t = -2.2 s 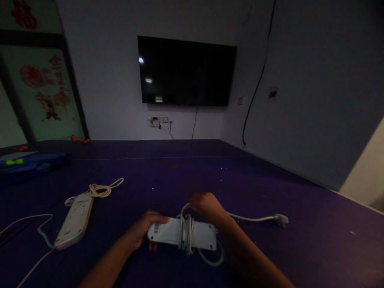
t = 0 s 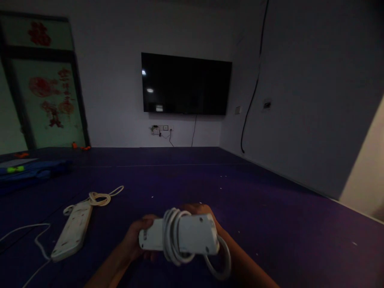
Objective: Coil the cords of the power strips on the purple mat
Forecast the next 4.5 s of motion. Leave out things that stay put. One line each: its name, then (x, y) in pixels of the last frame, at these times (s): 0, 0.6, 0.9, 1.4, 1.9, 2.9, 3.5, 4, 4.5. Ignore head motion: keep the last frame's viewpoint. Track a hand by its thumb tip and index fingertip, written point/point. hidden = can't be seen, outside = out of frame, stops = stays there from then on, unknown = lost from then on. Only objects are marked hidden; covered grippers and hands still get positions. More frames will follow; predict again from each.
white power strip with blue sockets and grey-white cord: (179, 234) (185, 238) (174, 212) (165, 203) (174, 201) (218, 191) (243, 198) (246, 199) (245, 196)
left hand: (155, 220)/(161, 229) (171, 234)/(168, 231) (171, 222)/(169, 219) (158, 210)/(156, 211) (170, 222)/(164, 206) (178, 232)/(180, 216) (173, 225)/(176, 214) (173, 225)/(175, 216) (173, 224)/(176, 218)
right hand: (185, 216)/(179, 212) (191, 205)/(189, 204) (185, 211)/(178, 207) (178, 218)/(171, 206) (181, 211)/(181, 212) (215, 189)/(216, 189) (241, 195)/(242, 197) (247, 195)/(252, 189) (251, 196)/(256, 190)

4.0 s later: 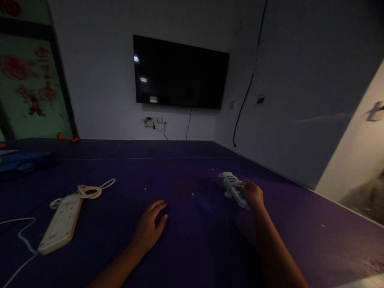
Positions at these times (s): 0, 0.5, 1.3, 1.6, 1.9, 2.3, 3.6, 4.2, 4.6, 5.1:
white power strip with cream cord: (62, 222) (62, 222) (62, 222) (62, 222) (62, 222) (59, 223) (144, 203) (145, 206) (143, 208) (137, 207)
left hand: (165, 215)/(168, 207) (165, 215)/(169, 208) (163, 212)/(166, 208) (145, 200)/(147, 195) (111, 199)/(106, 189) (88, 203)/(78, 199) (152, 207)/(158, 193) (152, 209)/(159, 197) (148, 210)/(156, 195) (151, 211)/(160, 199)
right hand: (236, 186)/(241, 181) (239, 187)/(244, 181) (243, 188)/(246, 182) (228, 184)/(228, 172) (173, 206)/(162, 197) (178, 206)/(168, 201) (186, 190)/(185, 184) (185, 200)/(182, 185) (186, 199)/(182, 185) (185, 202)/(179, 188)

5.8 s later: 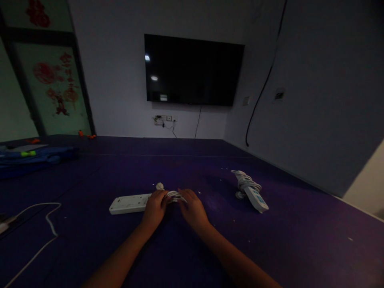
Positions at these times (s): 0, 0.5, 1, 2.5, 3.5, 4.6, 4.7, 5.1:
left hand: (169, 196)/(171, 194) (166, 196)/(171, 195) (160, 192)/(163, 190) (168, 200)/(175, 195) (169, 201)/(170, 192) (176, 208)/(171, 192) (176, 208)/(172, 192) (177, 212)/(172, 193)
right hand: (181, 200)/(176, 191) (181, 198)/(179, 196) (181, 200)/(178, 193) (175, 206)/(178, 188) (178, 213)/(179, 191) (173, 220)/(175, 196) (172, 220)/(175, 196) (180, 219)/(176, 196)

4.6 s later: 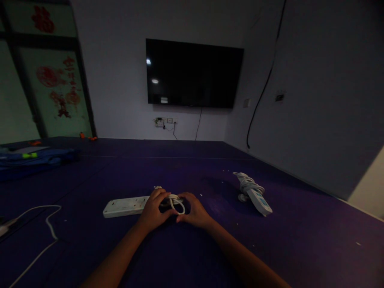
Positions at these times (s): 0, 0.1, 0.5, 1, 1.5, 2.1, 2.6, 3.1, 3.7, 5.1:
left hand: (177, 212)/(172, 195) (177, 212)/(173, 195) (178, 216)/(174, 195) (178, 218)/(174, 196) (175, 213)/(174, 199) (175, 208)/(172, 199) (177, 220)/(171, 198) (175, 214)/(171, 199) (172, 208)/(171, 202) (170, 205)/(171, 200)
right hand: (174, 224)/(177, 199) (174, 224)/(177, 199) (182, 223)/(178, 199) (176, 224)/(176, 202) (172, 224)/(177, 202) (176, 226)/(175, 201) (175, 223)/(176, 200) (172, 220)/(178, 201) (172, 212)/(179, 206) (175, 210)/(175, 194)

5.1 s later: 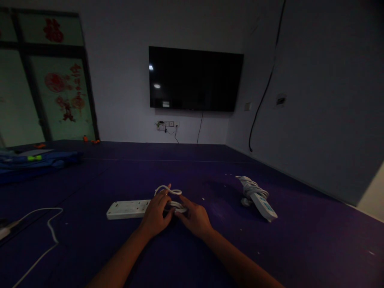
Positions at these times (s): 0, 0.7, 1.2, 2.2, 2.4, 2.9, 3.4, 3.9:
left hand: (172, 209)/(172, 204) (158, 197)/(158, 185) (162, 197)/(160, 185) (170, 200)/(174, 205) (174, 204)/(178, 205) (180, 208)/(180, 208) (178, 204)/(178, 206) (179, 201)/(179, 211)
right hand: (177, 214)/(177, 198) (179, 208)/(177, 203) (180, 207)/(179, 204) (185, 199)/(185, 202) (186, 200)/(186, 200) (184, 201)/(182, 196) (186, 198)/(182, 207) (188, 196)/(183, 205)

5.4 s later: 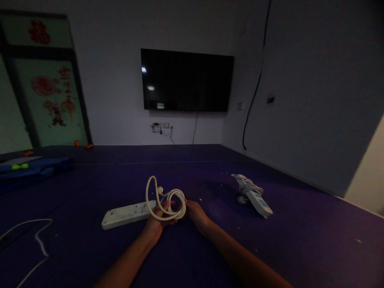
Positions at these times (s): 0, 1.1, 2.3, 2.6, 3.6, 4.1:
left hand: (171, 202)/(174, 204) (162, 196)/(164, 200) (158, 202)/(159, 205) (157, 201)/(156, 201) (164, 198)/(170, 205) (171, 206)/(171, 210)
right hand: (183, 199)/(179, 211) (184, 198)/(177, 208) (187, 196)/(186, 210) (176, 215)/(173, 212) (195, 192)/(198, 201) (210, 188)/(203, 185)

